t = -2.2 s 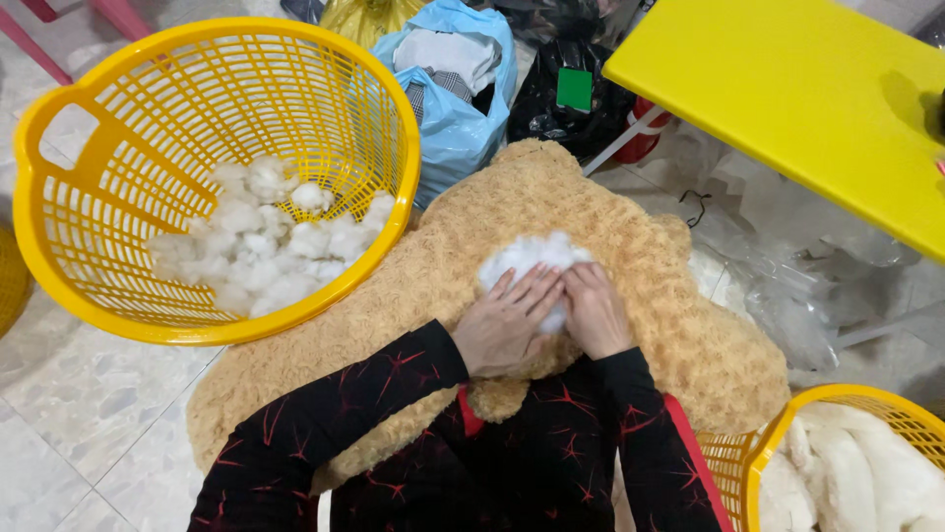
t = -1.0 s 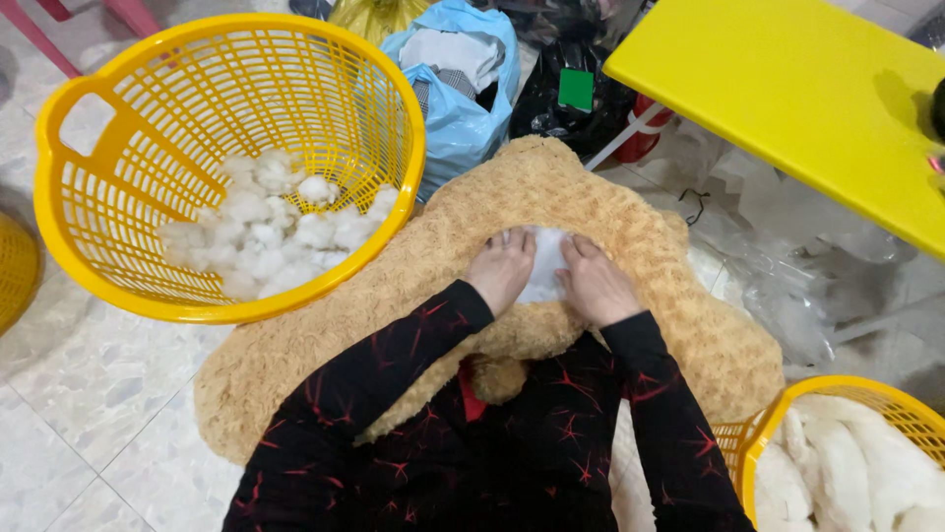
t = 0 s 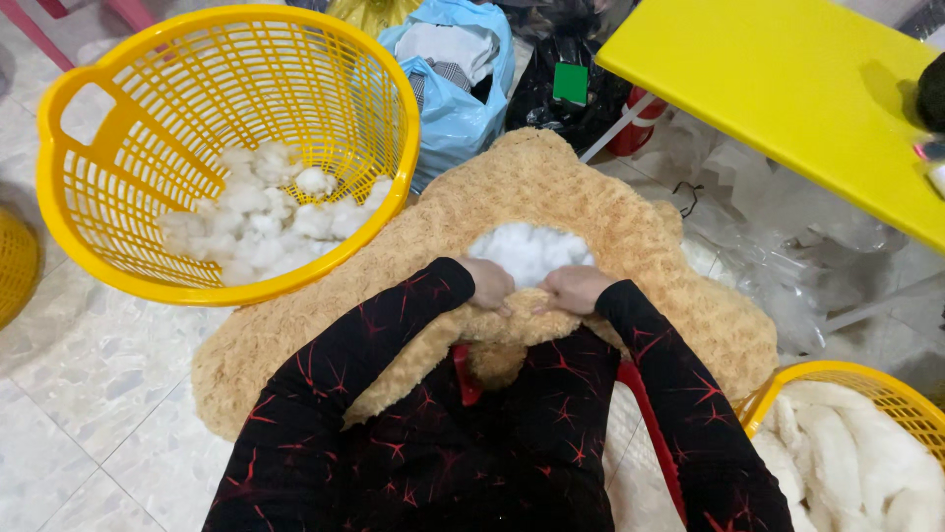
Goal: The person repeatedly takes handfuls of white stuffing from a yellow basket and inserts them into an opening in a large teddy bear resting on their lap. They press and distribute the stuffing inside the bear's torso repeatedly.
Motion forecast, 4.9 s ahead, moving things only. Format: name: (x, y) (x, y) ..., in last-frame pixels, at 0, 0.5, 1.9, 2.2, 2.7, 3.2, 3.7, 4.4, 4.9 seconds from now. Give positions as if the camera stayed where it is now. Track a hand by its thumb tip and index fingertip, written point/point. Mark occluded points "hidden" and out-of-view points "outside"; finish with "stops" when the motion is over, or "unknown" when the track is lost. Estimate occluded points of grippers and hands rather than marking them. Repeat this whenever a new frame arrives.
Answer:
large tan teddy bear: (524, 260) (528, 262) (529, 263) (532, 262) (546, 268) stops
handful of white stuffing: (313, 182) (313, 182) (313, 182) (313, 182) (318, 184) (321, 186) (319, 197) (326, 195) (331, 193)
left hand: (507, 318)/(494, 299) (520, 285)/(536, 247) (543, 266)/(530, 250) (523, 270)/(517, 256) (369, 180)/(359, 167) (315, 215)/(316, 213) (328, 193)/(329, 193) (319, 199)/(321, 186) (328, 186)/(327, 183)
right hand: (543, 309)/(548, 300) (548, 290)/(549, 248) (573, 246)/(575, 253) (578, 262)/(578, 247) (449, 234)/(446, 210) (350, 245)/(356, 244) (349, 243)/(355, 241) (346, 254)/(353, 254) (349, 250)/(357, 250)

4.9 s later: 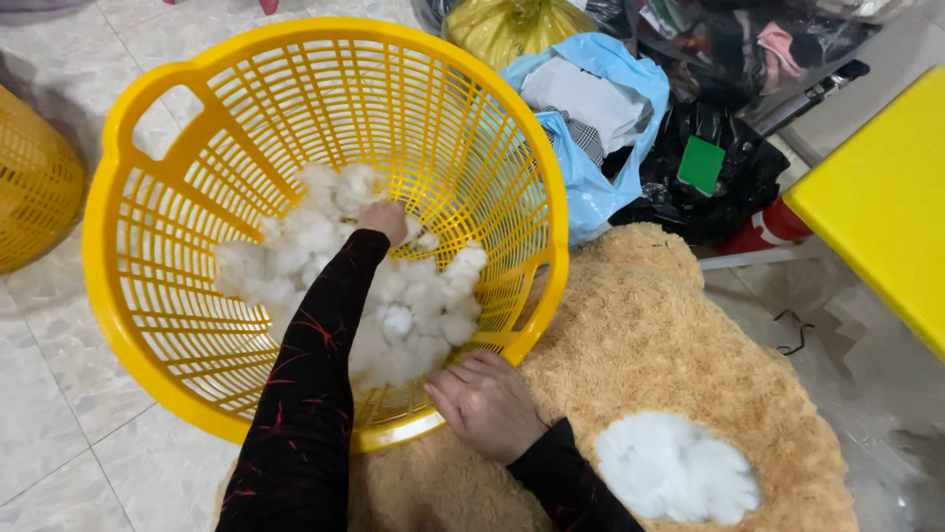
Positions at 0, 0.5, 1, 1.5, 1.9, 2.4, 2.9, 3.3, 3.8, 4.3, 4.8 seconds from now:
large tan teddy bear: (642, 429) (642, 429) (642, 429) (642, 429) (642, 429) (642, 429) (647, 425) (630, 409) (631, 418) (623, 416) (624, 403)
handful of white stuffing: (399, 226) (667, 375) (718, 475) (702, 497) (720, 507) (735, 496) (734, 493) (687, 454) hidden hidden hidden
left hand: (398, 220)/(398, 214) (625, 367)/(615, 347) (686, 440)/(666, 428) (670, 455)/(684, 450) (726, 497)/(721, 454) (690, 449)/(688, 446) (674, 472)/(700, 466) (633, 491)/(624, 466) (631, 495)/(646, 434) (641, 474)/(649, 436) (651, 363)/(605, 273)
right hand: (428, 391)/(437, 385) (634, 405)/(680, 374) (747, 491)/(746, 487) (720, 492)/(718, 490) (706, 505)/(713, 498) (782, 497)/(784, 491) (747, 492)/(760, 474) (670, 502)/(673, 469) (670, 515)/(681, 464) (681, 486)/(687, 454) (759, 388)/(814, 362)

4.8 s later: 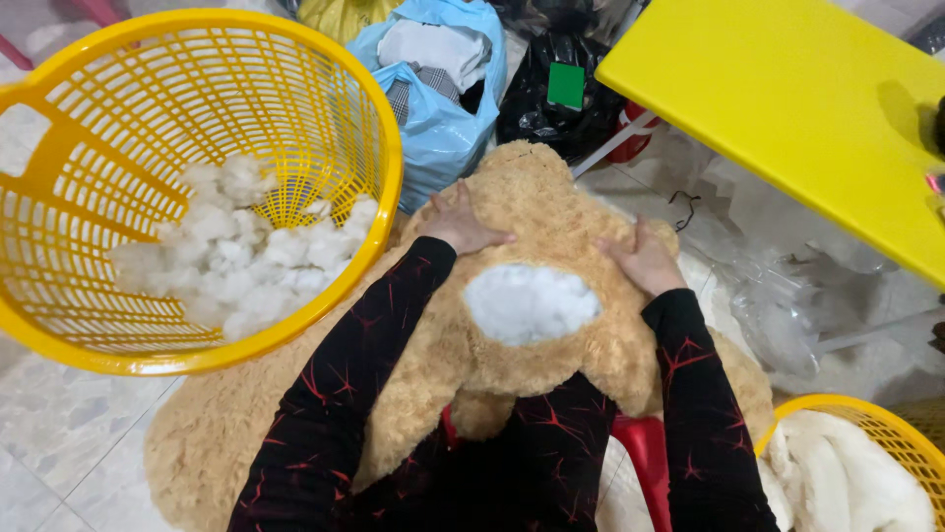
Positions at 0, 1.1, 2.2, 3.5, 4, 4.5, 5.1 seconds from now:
large tan teddy bear: (524, 296) (506, 324) (522, 303) (507, 293) (489, 275) (519, 281) (541, 297)
left hand: (509, 239)/(459, 177) (493, 271)/(489, 272) (563, 358)/(573, 299) (637, 255)/(638, 247) (513, 232)/(517, 212) (706, 260)/(711, 249) (519, 322)/(535, 274)
right hand: (597, 237)/(642, 209) (552, 252)/(558, 242) (633, 373)/(669, 279) outside (583, 278)/(601, 251) (640, 321)/(642, 314) (580, 417)/(580, 401)

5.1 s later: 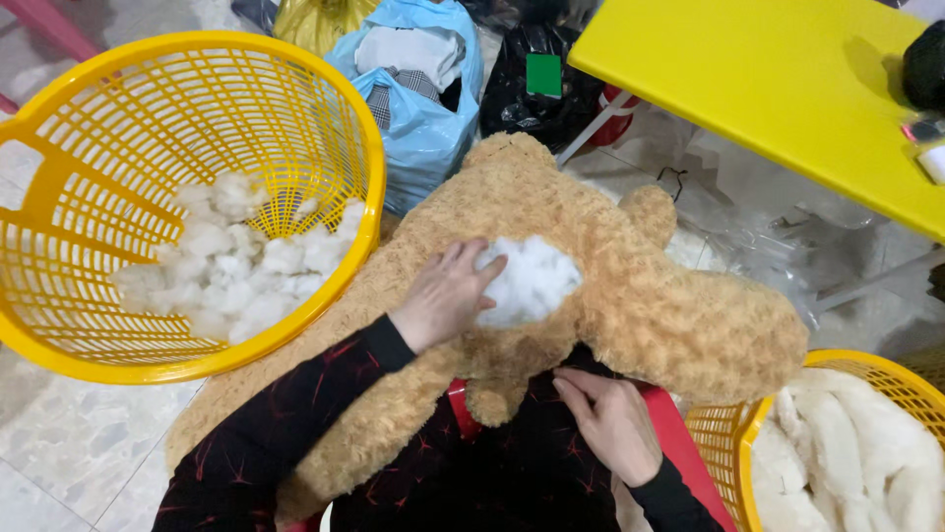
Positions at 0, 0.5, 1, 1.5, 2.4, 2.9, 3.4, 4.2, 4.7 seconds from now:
large tan teddy bear: (517, 281) (504, 276) (500, 289) (506, 287) (507, 287) (512, 284) (503, 286) (540, 275) (525, 286)
left hand: (495, 304)/(505, 258) (505, 356)/(494, 298) (481, 327)/(481, 320) (508, 295)/(508, 218) (500, 340)/(494, 260) (475, 304)/(470, 303) (484, 318)/(489, 292) (577, 283)/(577, 265) (551, 286)/(545, 267)
right hand: (565, 390)/(565, 375) (514, 342)/(554, 298) (550, 343)/(559, 316) (518, 319)/(518, 273) (493, 314)/(497, 260) (528, 297)/(534, 298) (530, 303)/(516, 283) (557, 286)/(558, 280) (567, 277)/(567, 271)

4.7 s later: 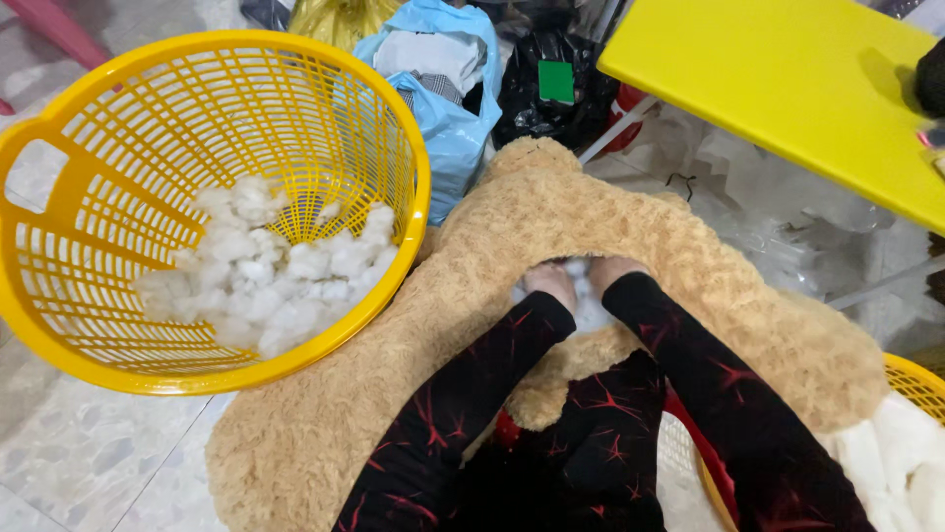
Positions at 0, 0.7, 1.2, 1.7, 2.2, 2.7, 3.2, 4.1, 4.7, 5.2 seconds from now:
left hand: (593, 291)/(584, 273) (536, 301)/(528, 275) (554, 299)/(550, 293) (542, 294)/(530, 274) (535, 323)/(540, 309) (585, 305)/(581, 265) (522, 277)/(531, 266) (532, 311)/(522, 293) (516, 252)/(515, 250) (515, 291)/(517, 289)
right hand: (602, 282)/(600, 276) (578, 294)/(581, 286) (591, 292)/(595, 292) (576, 291)/(575, 280) (586, 321)/(580, 291) (583, 287)/(585, 270) (608, 299)/(599, 277) (592, 309)/(583, 278) (605, 274)/(607, 271) (570, 286)/(578, 285)

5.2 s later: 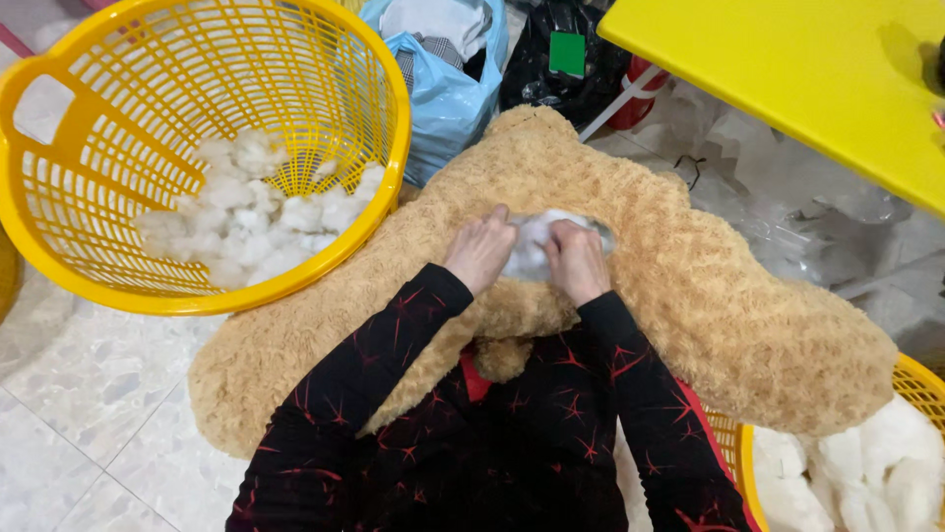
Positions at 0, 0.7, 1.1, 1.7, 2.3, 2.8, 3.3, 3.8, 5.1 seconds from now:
left hand: (495, 245)/(497, 244) (520, 255)/(525, 255) (489, 260)/(507, 240) (531, 288)/(541, 256) (498, 254)/(526, 240) (507, 264)/(518, 212) (483, 207)/(487, 200) (467, 215)/(471, 211) (487, 236)/(506, 221)
right hand: (548, 243)/(556, 243) (556, 270)/(549, 256) (592, 255)/(582, 231) (555, 274)/(550, 246) (568, 254)/(566, 231) (539, 250)/(530, 237) (563, 235)/(572, 210) (576, 233)/(571, 228) (563, 247)/(563, 231)

